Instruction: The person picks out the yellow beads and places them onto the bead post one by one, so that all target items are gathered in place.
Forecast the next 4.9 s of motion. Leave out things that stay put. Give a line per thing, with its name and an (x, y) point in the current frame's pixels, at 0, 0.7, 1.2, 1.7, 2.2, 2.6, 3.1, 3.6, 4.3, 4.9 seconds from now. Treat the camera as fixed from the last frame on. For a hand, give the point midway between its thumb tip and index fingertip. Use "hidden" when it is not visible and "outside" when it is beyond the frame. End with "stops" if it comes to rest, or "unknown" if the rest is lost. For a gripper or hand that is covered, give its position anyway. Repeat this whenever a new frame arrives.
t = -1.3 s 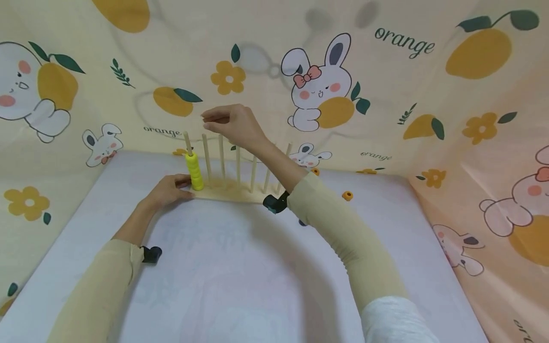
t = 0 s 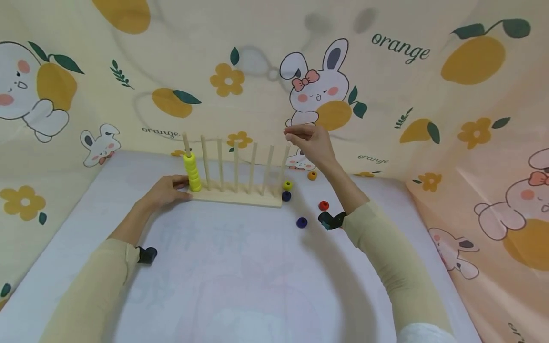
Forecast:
yellow bead: (287, 185) (287, 185) (287, 185) (287, 185) (286, 184) (287, 175) (293, 159) (296, 144) (280, 129) (245, 126)
right hand: (291, 134) (300, 161) (296, 174) (291, 182) (291, 181) (292, 173) (297, 159) (300, 142) (283, 129) (248, 126)

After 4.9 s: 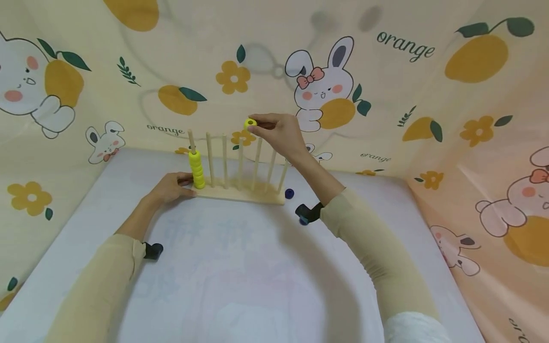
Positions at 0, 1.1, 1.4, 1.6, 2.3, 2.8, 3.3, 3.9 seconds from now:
yellow bead: (250, 124) (200, 123) (195, 123) (189, 124) (193, 150) stops
right hand: (254, 123) (205, 123) (200, 123) (194, 124) (197, 128) (222, 124) (262, 127) (297, 146)

